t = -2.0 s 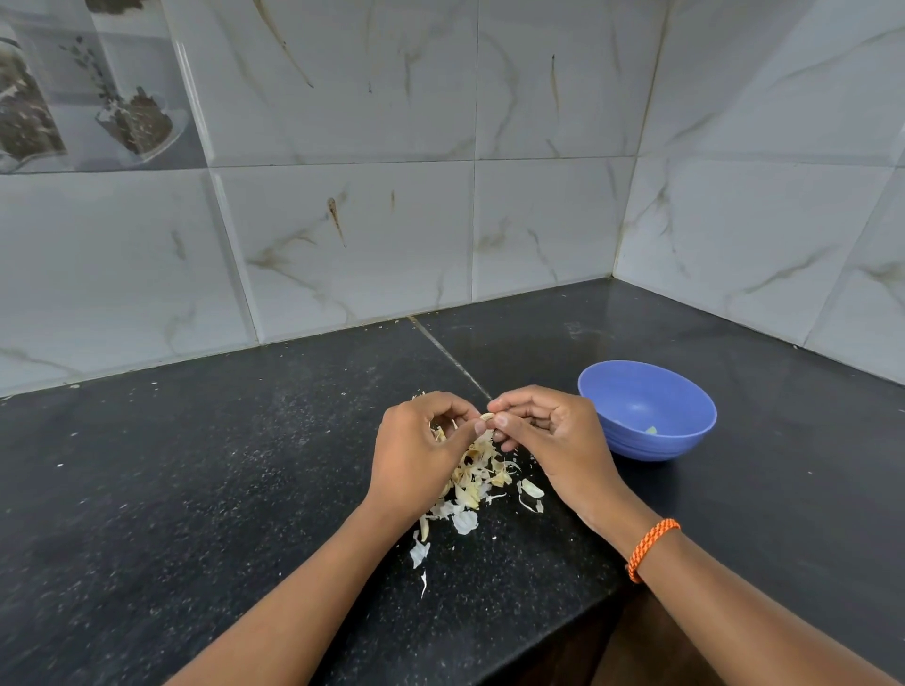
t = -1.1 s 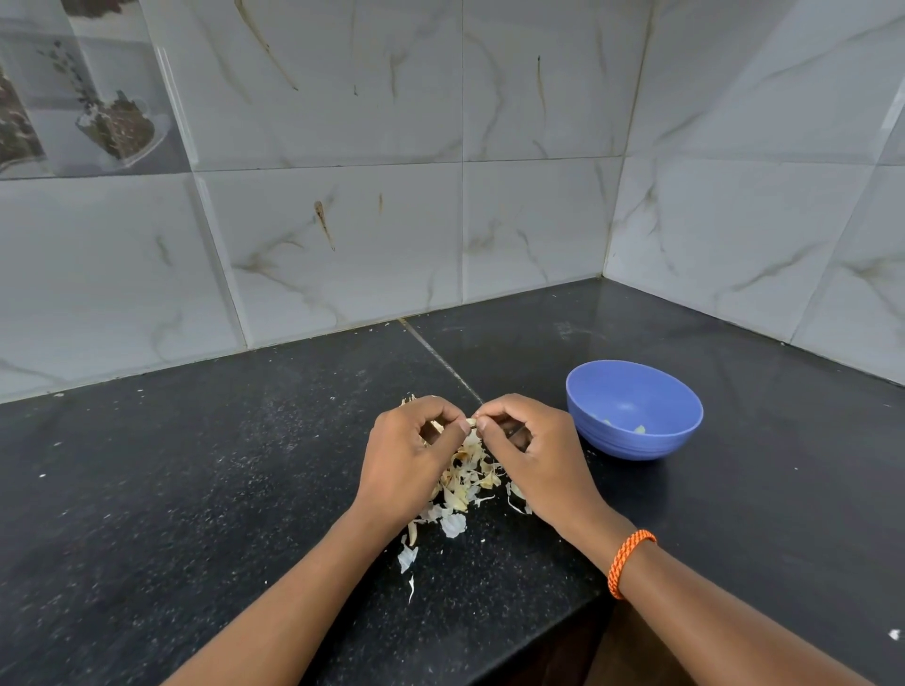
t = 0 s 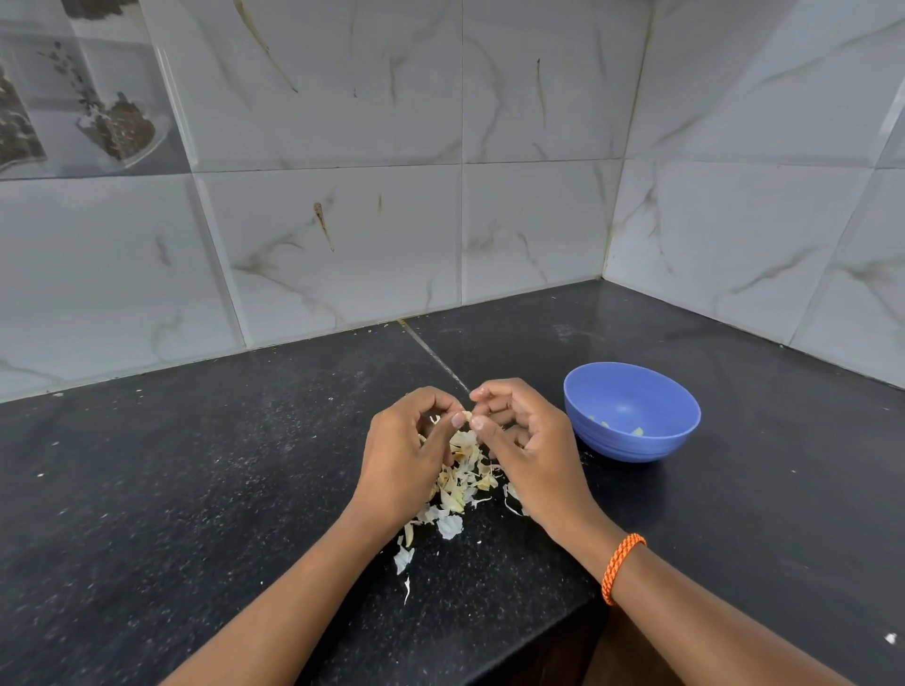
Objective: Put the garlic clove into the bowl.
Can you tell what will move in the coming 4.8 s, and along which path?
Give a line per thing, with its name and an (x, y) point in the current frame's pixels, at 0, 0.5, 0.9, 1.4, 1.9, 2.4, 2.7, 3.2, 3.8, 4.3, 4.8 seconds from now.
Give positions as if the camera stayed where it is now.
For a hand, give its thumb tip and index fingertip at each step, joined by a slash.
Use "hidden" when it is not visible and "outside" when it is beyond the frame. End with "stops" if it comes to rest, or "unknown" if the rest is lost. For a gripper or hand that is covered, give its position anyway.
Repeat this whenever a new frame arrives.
thin garlic clove: hidden hidden hidden hidden hidden hidden hidden hidden hidden (473, 417) (460, 430)
left hand: (461, 406)/(463, 419) (459, 411)/(464, 422) (455, 405)/(460, 419) (464, 407)/(462, 423) (465, 409)/(465, 423) (431, 399)/(445, 411) (418, 400)/(423, 406) (383, 410)/(410, 407) (383, 405)/(408, 395) (461, 421)/(465, 433) (454, 429)/(457, 432)
right hand: (477, 419)/(475, 400) (476, 424)/(475, 417) (472, 421)/(466, 409) (474, 413)/(466, 413) (481, 410)/(469, 408) (520, 361)/(500, 365) (586, 374)/(588, 381) (457, 430)/(439, 444) (412, 444)/(403, 436) (475, 421)/(459, 418) (473, 425)/(471, 427)

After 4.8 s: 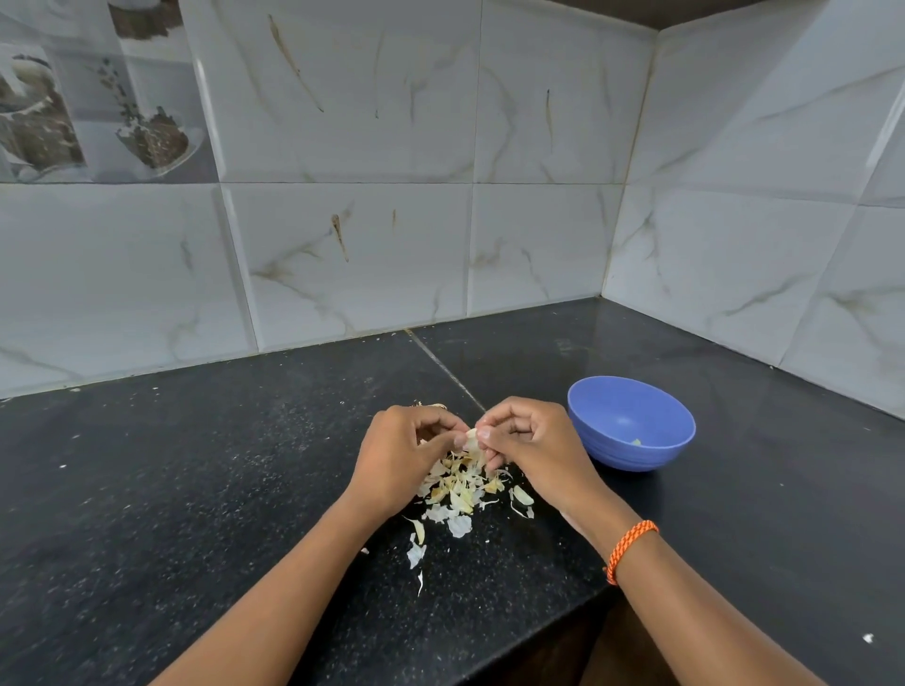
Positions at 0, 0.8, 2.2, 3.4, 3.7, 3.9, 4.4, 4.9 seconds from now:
left hand: (465, 434)/(468, 436) (440, 418)/(461, 411) (482, 430)/(480, 422) (475, 419)/(488, 420) (484, 429)/(482, 426) (484, 430)/(481, 427) (476, 430)/(472, 417) (473, 436)/(474, 419)
right hand: (483, 430)/(481, 432) (518, 417)/(510, 428) (497, 432)/(491, 414) (504, 421)/(494, 405) (494, 429)/(493, 418) (492, 431)/(491, 415) (507, 423)/(500, 409) (503, 424)/(495, 415)

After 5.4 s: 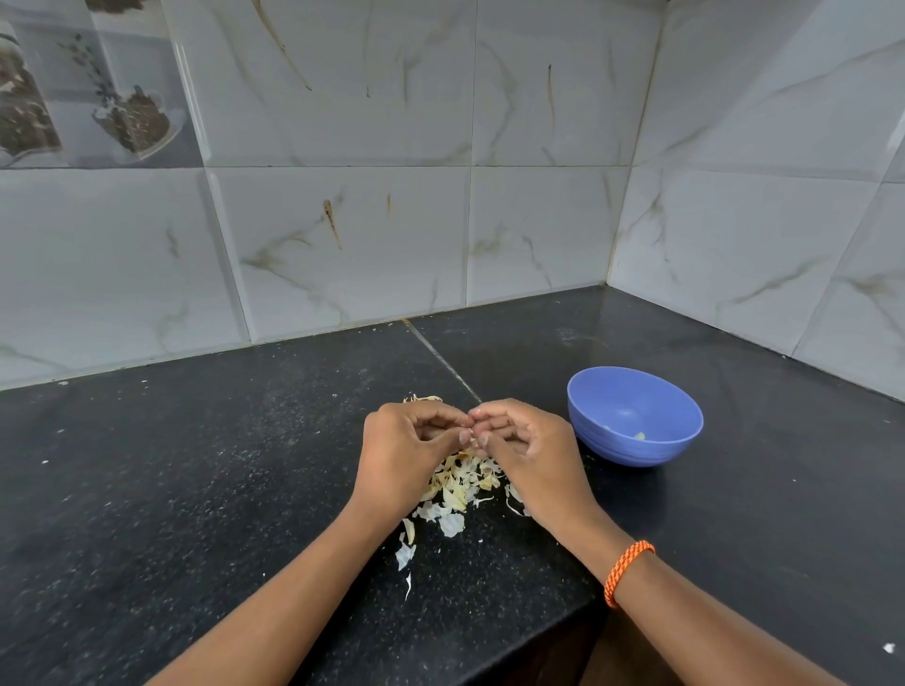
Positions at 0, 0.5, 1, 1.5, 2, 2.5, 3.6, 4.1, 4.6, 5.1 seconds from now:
pale garlic clove: (463, 431) (460, 442) (458, 452) (488, 427) (480, 422) (472, 417) (482, 430) (488, 428) (478, 423) (472, 427)
left hand: (469, 433)/(471, 422) (444, 422)/(445, 418) (448, 437)/(457, 432) (438, 441)/(453, 440) (462, 417)/(451, 389) (460, 412)/(463, 405) (472, 424)/(473, 436) (470, 428)/(468, 424) (477, 426)/(473, 431) (456, 412)/(466, 425)
right hand: (483, 433)/(475, 411) (497, 416)/(487, 412) (469, 446)/(462, 446) (489, 425)/(476, 428) (474, 408)/(458, 401) (489, 413)/(482, 404) (493, 421)/(489, 399) (500, 417)/(496, 391) (492, 421)/(493, 395) (490, 422)/(479, 414)

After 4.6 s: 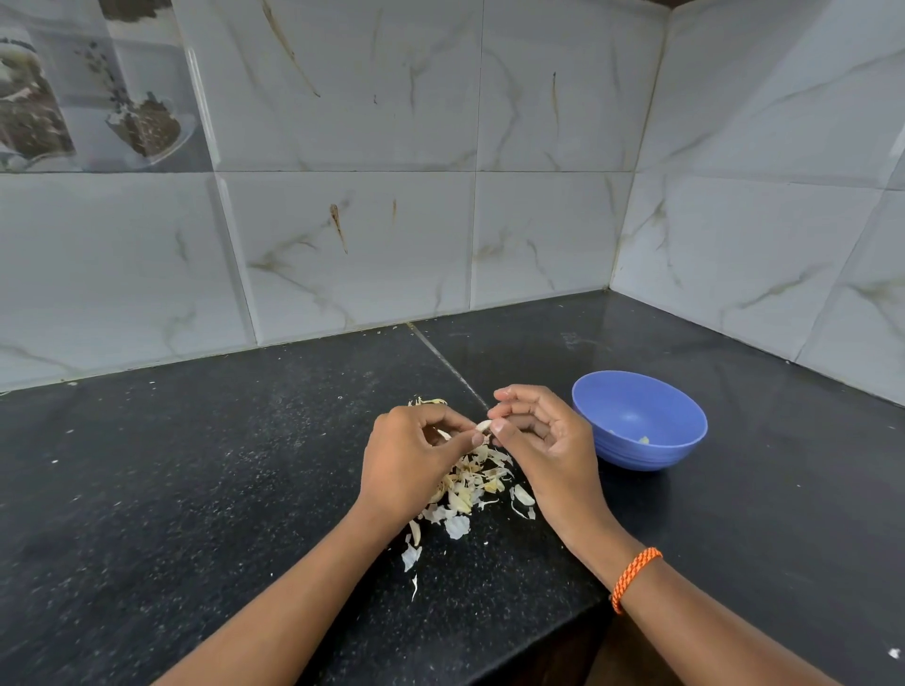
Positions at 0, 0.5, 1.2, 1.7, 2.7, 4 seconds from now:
left hand: (482, 429)/(478, 434) (462, 414)/(472, 428) (475, 423)/(475, 425) (469, 426)/(467, 435) (458, 427)/(459, 436) (470, 419)/(474, 420)
right hand: (498, 424)/(498, 398) (496, 425)/(485, 417) (505, 418)/(496, 412) (494, 424)/(486, 410) (491, 427)/(486, 414) (492, 427)/(497, 411)

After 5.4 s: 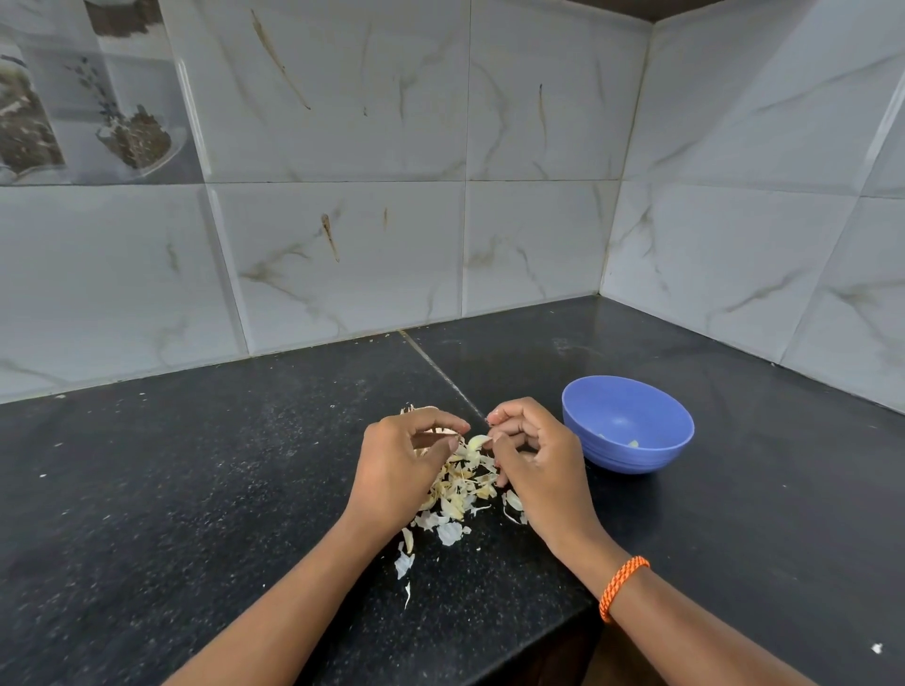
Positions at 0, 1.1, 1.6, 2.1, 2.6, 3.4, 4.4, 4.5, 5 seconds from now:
pale garlic clove: (478, 443) (476, 441) (475, 439) (476, 442) (503, 413) (492, 444) (476, 438) stops
left hand: (453, 436)/(468, 427) (470, 440)/(476, 439) (468, 438)/(472, 440) (466, 439)/(478, 428) (436, 427)/(454, 419) (487, 447)/(483, 438) (464, 440)/(465, 447) (465, 439)/(469, 446) (467, 439)/(473, 442)
right hand: (500, 436)/(492, 426) (490, 434)/(487, 423) (489, 433)/(482, 424) (489, 435)/(481, 433) (511, 401)/(511, 411) (500, 444)/(490, 437) (488, 440)/(481, 431) stops

